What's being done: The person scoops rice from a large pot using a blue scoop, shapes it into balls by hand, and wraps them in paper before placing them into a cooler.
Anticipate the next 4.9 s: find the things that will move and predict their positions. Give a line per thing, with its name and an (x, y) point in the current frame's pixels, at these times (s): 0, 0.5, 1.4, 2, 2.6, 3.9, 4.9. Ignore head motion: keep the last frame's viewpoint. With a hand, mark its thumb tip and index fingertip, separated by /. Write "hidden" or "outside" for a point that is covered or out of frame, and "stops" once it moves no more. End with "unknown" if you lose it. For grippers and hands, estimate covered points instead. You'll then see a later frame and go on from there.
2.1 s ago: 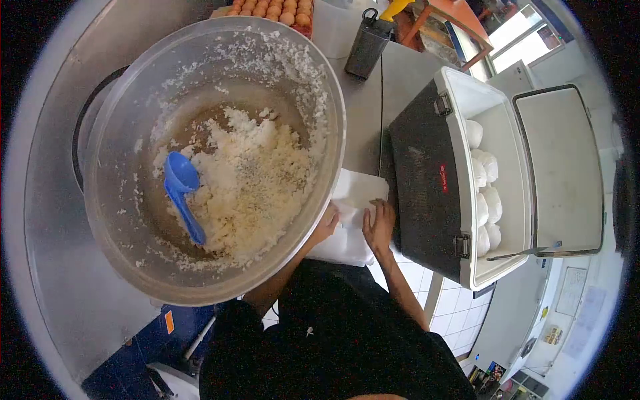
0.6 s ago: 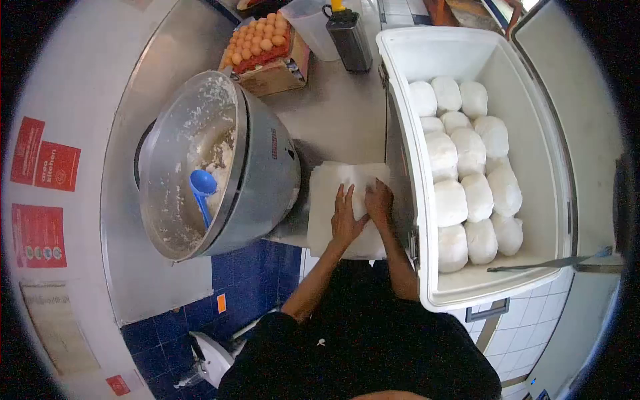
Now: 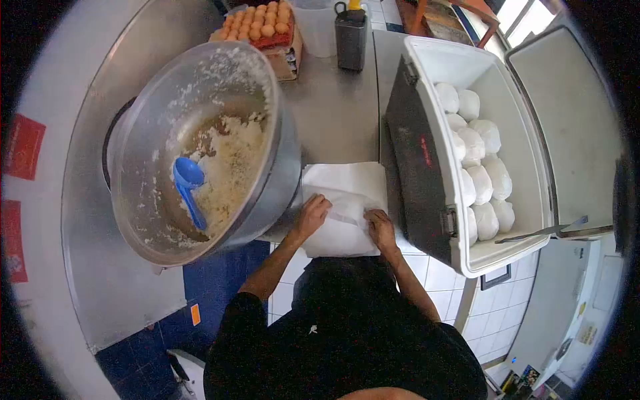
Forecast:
blue plastic scoop: (187, 180) (187, 180) (187, 180) (187, 180) (187, 180) (187, 180) (210, 159)
paper-wrapped rice ball: (346, 207) (346, 211) (350, 215) (351, 209) (491, 296) hidden hidden
left hand: (325, 209)/(329, 206) (326, 216)/(328, 213) (336, 225)/(337, 208) (344, 216)/(339, 199) (414, 358)/(434, 289) (193, 302)/(187, 298) (203, 149)/(207, 147)
right hand: (371, 224)/(366, 214) (364, 221)/(365, 213) (362, 224)/(364, 216) (365, 218)/(364, 202) (495, 297)/(508, 255) unknown

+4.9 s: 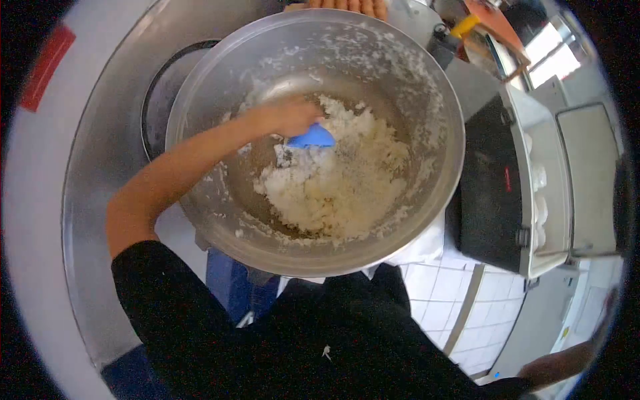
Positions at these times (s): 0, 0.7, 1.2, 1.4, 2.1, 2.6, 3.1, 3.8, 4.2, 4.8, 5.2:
blue plastic scoop: (312, 137) (338, 201) (283, 199) (269, 215) (404, 222) (403, 218) (416, 213) (319, 146) stops
rice ball with white paper wrapper: hidden hidden (326, 206) (393, 214) hidden hidden hidden (448, 236) (426, 221) stops
left hand: (314, 123)/(315, 123) (353, 187)/(346, 192) (320, 186)/(326, 176) (398, 226)/(418, 178) (444, 243)/(433, 231) (437, 232)/(429, 215) (441, 237)/(437, 222) (437, 259)/(440, 249) (419, 219)/(416, 217) (428, 227)/(426, 227) (418, 251)/(420, 236)
right hand: (579, 309)/(585, 303) (579, 312)/(587, 307) (470, 281)/(475, 285) (419, 258)/(421, 245) (421, 271)/(426, 255) (424, 271)/(424, 261) (428, 270)/(431, 256) (440, 261)/(438, 256) (440, 226)/(441, 226) (423, 250)/(426, 246) (435, 255)/(438, 244)

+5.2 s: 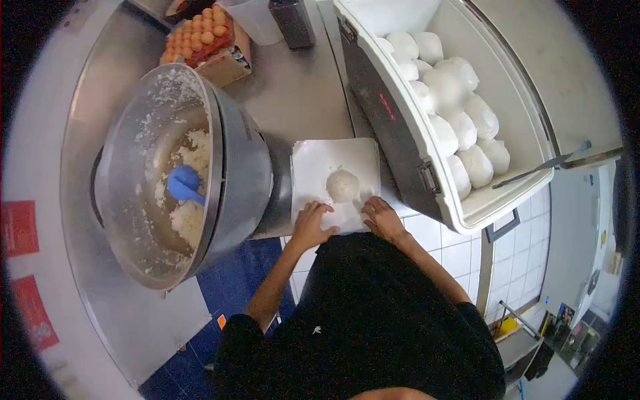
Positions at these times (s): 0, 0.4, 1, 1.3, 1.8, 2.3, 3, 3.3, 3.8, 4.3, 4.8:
rice ball with white paper wrapper: (342, 186) (342, 186) (343, 184) (343, 185) (347, 183) (356, 175) (343, 194) (341, 193) (346, 182) (338, 193) (330, 185)
left hand: (335, 227)/(330, 211) (338, 222)/(335, 221) (323, 185)/(317, 188) (319, 188)/(315, 184) (326, 182)/(326, 174) (359, 193)/(342, 158) (325, 203)/(331, 196) (327, 206)/(328, 199) (328, 182)/(327, 173) (327, 211)/(319, 191) (312, 195)/(318, 177)
right hand: (366, 222)/(363, 210) (367, 225)/(365, 212) (365, 182)/(369, 182) (366, 203)/(374, 205) (366, 177)/(374, 172) (367, 171)/(370, 157) (368, 213)/(362, 204) (363, 207)/(360, 195) (359, 188)/(363, 173) (341, 202)/(352, 192) (317, 191)/(336, 175)

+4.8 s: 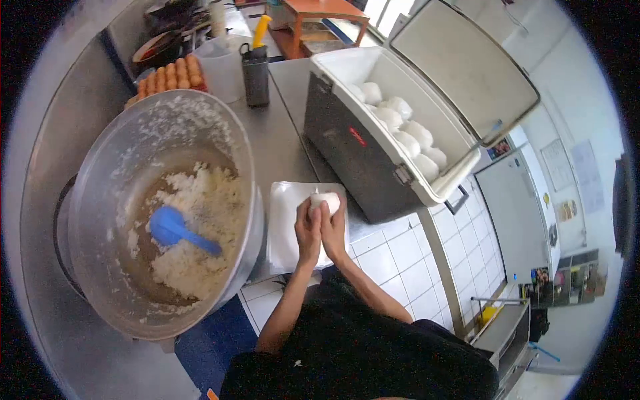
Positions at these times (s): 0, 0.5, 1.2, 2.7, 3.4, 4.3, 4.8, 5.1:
blue plastic scoop: (172, 228) (172, 228) (172, 228) (186, 242) (177, 244) (310, 241) (312, 221) (309, 223)
rice ball with white paper wrapper: (324, 204) (416, 121) (365, 110) hidden hidden (392, 122) stops
scoop-sized mound of rice: hidden hidden hidden hidden (191, 225) (308, 228) hidden hidden
left hand: (318, 208)/(315, 198) (399, 243)/(371, 198) (209, 221)/(200, 219) (175, 224)/(182, 227) (167, 229)/(184, 237) (299, 242)/(315, 233) (318, 229)/(301, 213) (313, 233)/(299, 216)
right hand: (323, 204)/(331, 192) (424, 102)/(422, 97) (361, 105)/(352, 94) (453, 170)/(446, 171) (447, 168)/(439, 172) (349, 255)/(345, 241) (341, 238)/(337, 231) (274, 153)/(274, 146)

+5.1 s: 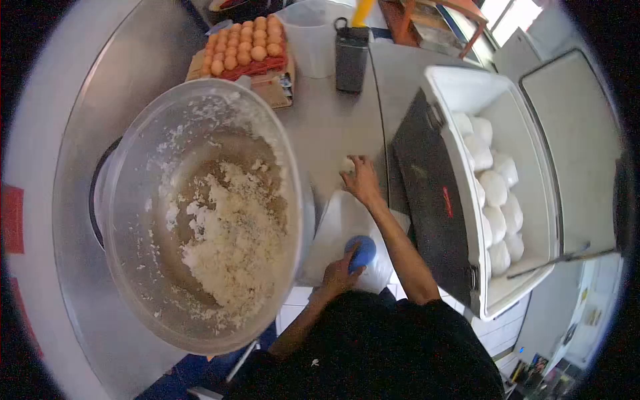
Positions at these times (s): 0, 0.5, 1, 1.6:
blue plastic scoop: (360, 251) (362, 252) (364, 254) (381, 266)
left hand: (360, 267)/(353, 243) (366, 270)/(358, 247) (363, 268)/(357, 250) (375, 288)/(364, 267)
right hand: (349, 168)/(352, 158) (367, 156)/(367, 148) (300, 304)/(296, 276) (381, 299)/(381, 288)

